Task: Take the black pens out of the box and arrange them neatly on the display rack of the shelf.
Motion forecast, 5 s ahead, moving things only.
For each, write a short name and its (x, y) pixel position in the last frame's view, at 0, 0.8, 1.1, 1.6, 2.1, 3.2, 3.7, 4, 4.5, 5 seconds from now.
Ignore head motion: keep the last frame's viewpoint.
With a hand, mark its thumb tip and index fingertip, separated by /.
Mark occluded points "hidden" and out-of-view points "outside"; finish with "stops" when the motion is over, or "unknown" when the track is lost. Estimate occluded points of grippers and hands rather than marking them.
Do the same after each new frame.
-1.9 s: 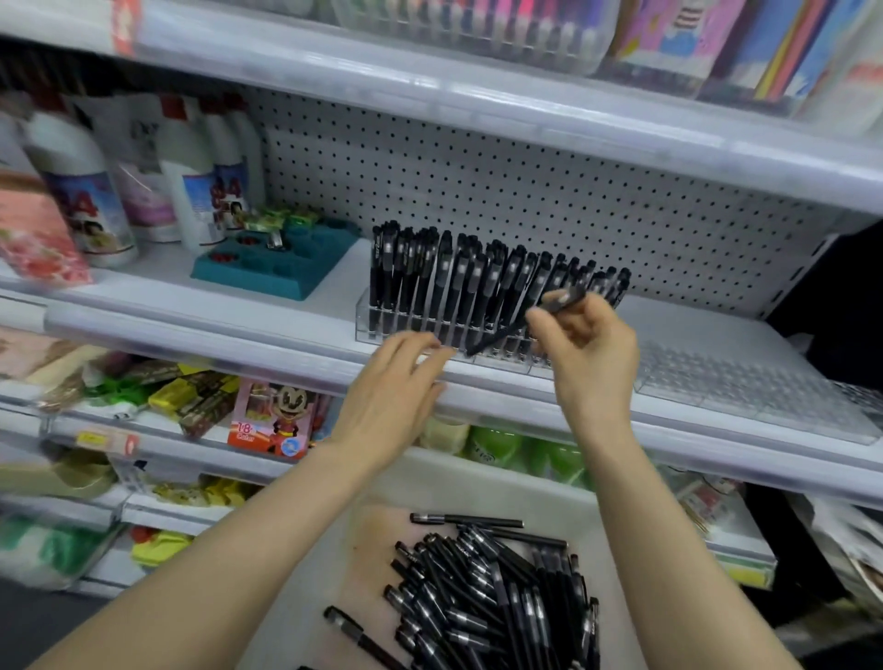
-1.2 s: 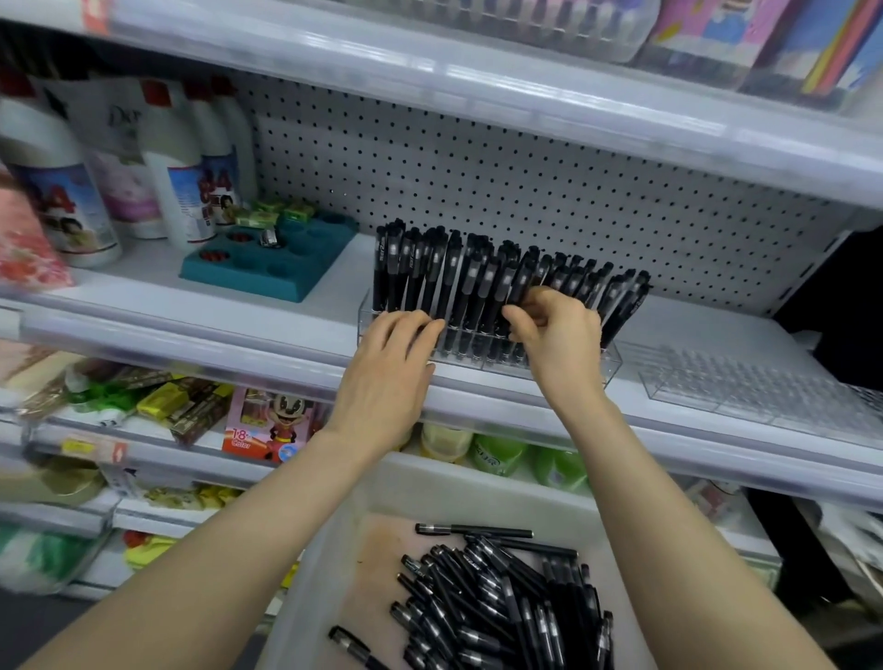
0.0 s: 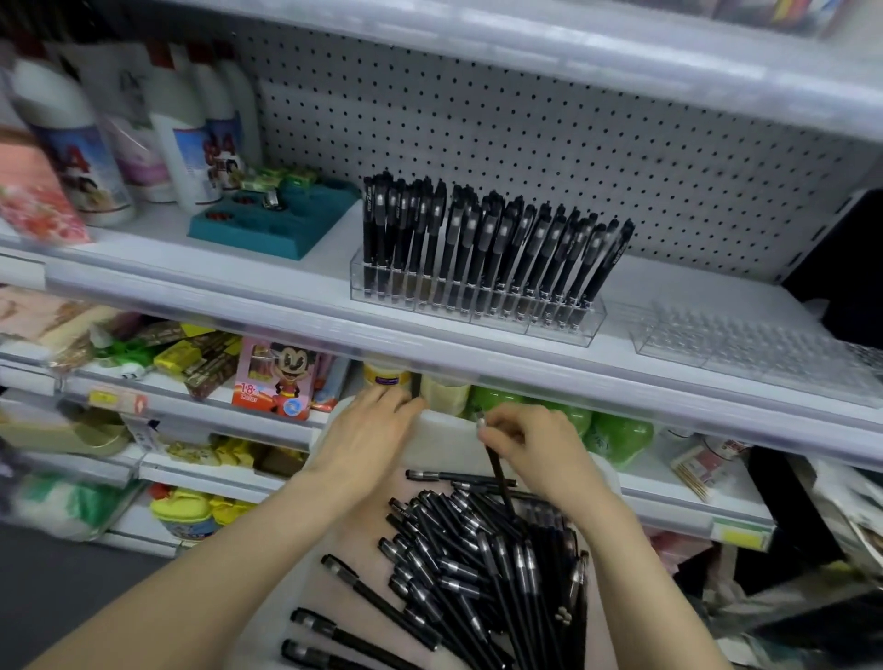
black pen: (499, 477) (526, 258) (519, 263) hidden hidden hidden hidden hidden hidden hidden
black pen: hidden (506, 483) (506, 483) (506, 483) (472, 484) (556, 322) (539, 243) (529, 256) hidden hidden
black pen: (461, 478) (461, 478) (461, 478) (461, 478) (461, 478) (461, 478) (461, 478) (461, 478) (461, 478) (447, 490)
left hand: (400, 439)/(424, 398) (443, 322)/(445, 276) (444, 323)/(446, 276) (432, 365)/(443, 330) (398, 446)/(418, 400) (430, 338)/(461, 286) (439, 320)/(456, 278) (439, 320)/(456, 277) (423, 410)/(442, 382) (391, 435)/(416, 391)
right hand: (476, 429)/(477, 432) (534, 223)/(531, 231) (520, 235)/(516, 241) (522, 306)/(522, 289) (481, 481)/(460, 477) (566, 287)/(571, 275) (543, 217)/(555, 204) (530, 239)/(538, 235) (508, 369)/(506, 366) (484, 499)/(457, 490)

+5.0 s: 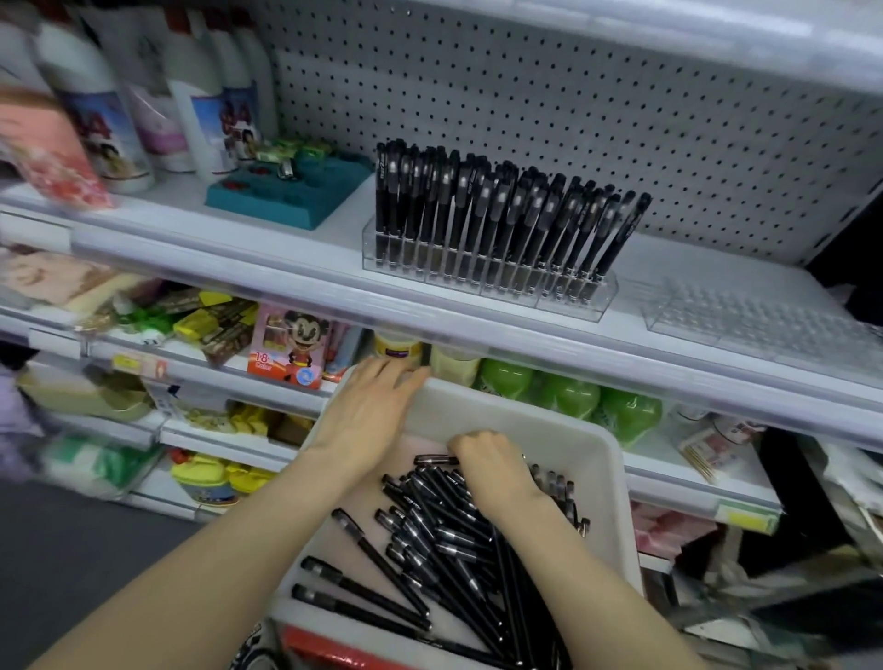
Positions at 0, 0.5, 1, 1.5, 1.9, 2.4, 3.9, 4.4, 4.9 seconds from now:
black pen: (453, 460) (523, 345) (592, 201) (566, 233) hidden hidden hidden hidden hidden
black pen: hidden (502, 472) (502, 472) (502, 472) (502, 472) (492, 471) (584, 235) hidden hidden
left hand: (399, 404)/(424, 363) (426, 352)/(455, 313) (467, 299)/(479, 253) (469, 299)/(480, 253) (447, 367)/(461, 342) (417, 401)/(439, 367) (476, 300)/(481, 255) (450, 392)/(467, 360) (420, 415)/(433, 372)
right hand: (488, 469)/(462, 460) (518, 348)/(514, 340) (587, 205)/(592, 202) (550, 241)/(556, 244) (513, 339)/(513, 345) (513, 467)/(498, 459) (579, 232)/(579, 235) (525, 365)/(520, 367) (494, 485)/(497, 479)

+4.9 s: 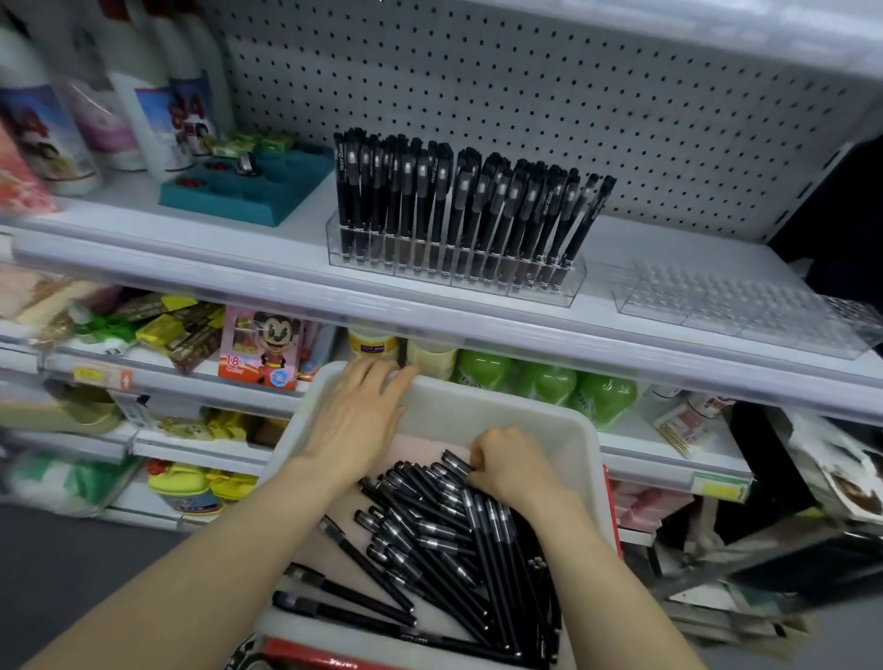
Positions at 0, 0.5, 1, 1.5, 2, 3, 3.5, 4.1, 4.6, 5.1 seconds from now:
black pen: (470, 471) (489, 401) (593, 185) (570, 228) hidden hidden hidden hidden hidden hidden
black pen: hidden (479, 467) (479, 467) (479, 467) (479, 467) (469, 411) (505, 315) (578, 220) (574, 229) hidden
left hand: (397, 410)/(408, 366) (406, 379)/(429, 342) (434, 292)/(454, 242) (440, 289)/(453, 244) (429, 350)/(451, 315) (438, 411)/(440, 400) (473, 355)/(471, 334) (433, 288)/(442, 241) (432, 293)/(442, 245) (392, 399)/(409, 364)
right hand: (474, 474)/(478, 468) (480, 386)/(483, 381) (601, 171)/(604, 172) (556, 224)/(558, 230) (543, 296)/(541, 288) (463, 411)/(456, 403) (500, 324)/(502, 315) (578, 217)/(583, 221) (570, 238)/(574, 237) (452, 450)/(458, 449)

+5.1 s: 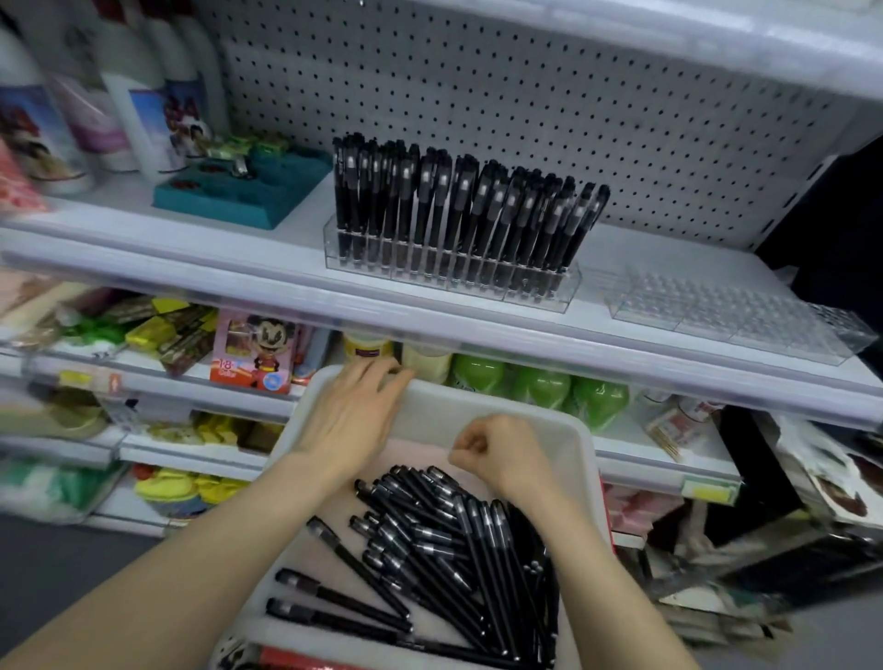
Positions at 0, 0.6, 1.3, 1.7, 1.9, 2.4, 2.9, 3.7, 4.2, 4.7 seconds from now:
black pen: hidden (473, 453) (643, 213) (585, 234) (582, 236) hidden hidden hidden hidden hidden
pile of black pens: (453, 555) (453, 555) (453, 555) (453, 555) (453, 555) (453, 555) (443, 545) (432, 542) (465, 529) (486, 527)
left hand: (388, 404)/(405, 369) (392, 408)/(405, 370) (446, 292)/(463, 243) (448, 298)/(459, 253) (447, 299)/(459, 252) (412, 397)/(426, 346) (381, 431)/(398, 371) (358, 425)/(396, 377) (358, 423)/(396, 374) (358, 416)/(395, 372)
right hand: (448, 455)/(454, 454) (455, 420)/(461, 419) (675, 177)/(671, 181) (595, 214)/(594, 217) (587, 219)/(586, 222) (520, 397)/(525, 395) (468, 562)/(506, 512) (340, 629)/(312, 569) (406, 550)/(406, 513) (421, 545)/(415, 507)

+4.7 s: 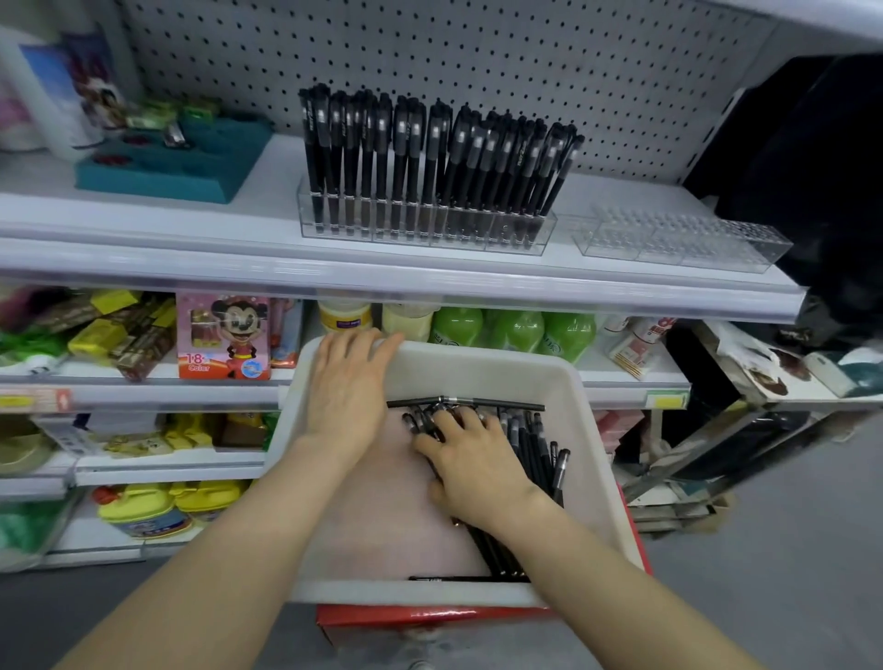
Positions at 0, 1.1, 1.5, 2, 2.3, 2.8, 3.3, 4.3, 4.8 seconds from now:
black pen: hidden (512, 459) (617, 289) (668, 143) (616, 184) (595, 186) stops
black pen: (469, 402) (469, 402) (469, 402) (469, 402) (469, 402) (469, 402) (469, 402) (469, 402) (529, 398)
pile of black pens: (490, 467) (554, 449) stops
white plastic box: (444, 477) (444, 477) (444, 477) (444, 477) (444, 477) (444, 477) (444, 477) (521, 453) (522, 442)
left hand: (361, 382)/(391, 335) (364, 392)/(394, 337) (482, 309)/(496, 275) (549, 286)/(590, 220) (554, 279)/(593, 221) (551, 279)/(583, 225) (499, 315)/(513, 289) (488, 361)/(511, 315) (476, 372)/(511, 318)
right hand: (444, 490)/(431, 458) (502, 429)/(505, 411) (624, 267)/(631, 260) (679, 130)/(687, 115) (618, 184)/(613, 180) (604, 208)/(593, 213) (579, 284)/(571, 272) (581, 379)/(562, 370) (543, 401)/(542, 398)

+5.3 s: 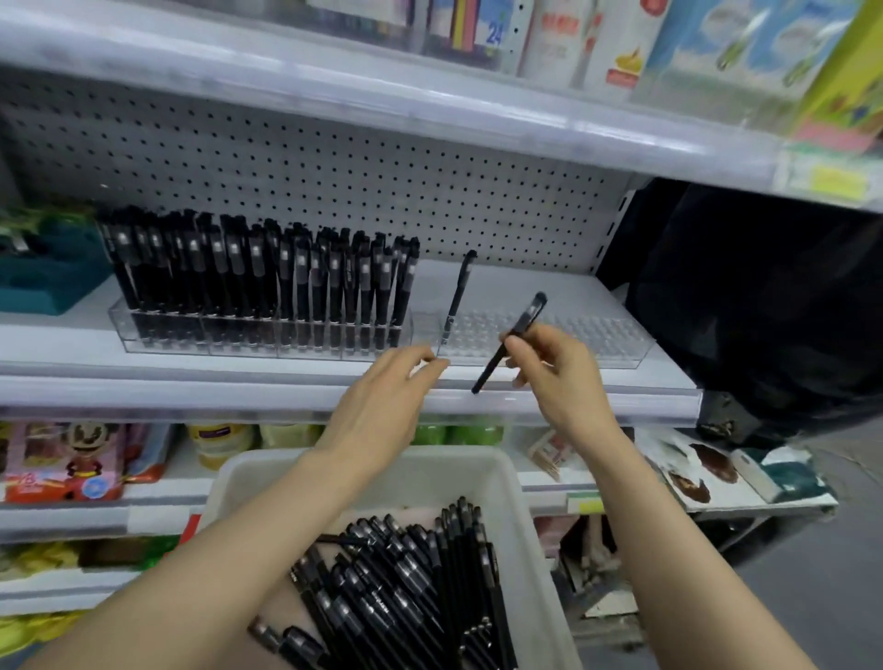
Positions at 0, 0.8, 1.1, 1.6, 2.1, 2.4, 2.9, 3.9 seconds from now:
black pen: (508, 343) (471, 289) stops
black pen: hidden hidden hidden hidden (451, 513) (511, 337) (497, 271) (485, 293)
left hand: (394, 408)/(438, 360) (400, 372)/(445, 317) (400, 402)/(430, 367) (344, 490)/(373, 441) (344, 512)/(381, 456) (402, 418)/(445, 366) (405, 377)/(443, 327) (365, 477)/(383, 439)
right hand: (509, 341)/(502, 346) (473, 287)/(473, 291) (489, 325)/(485, 320) (425, 555)/(445, 543) (440, 480)/(444, 474) (523, 313)/(526, 307) (509, 256)/(511, 245) (437, 445)/(432, 447)

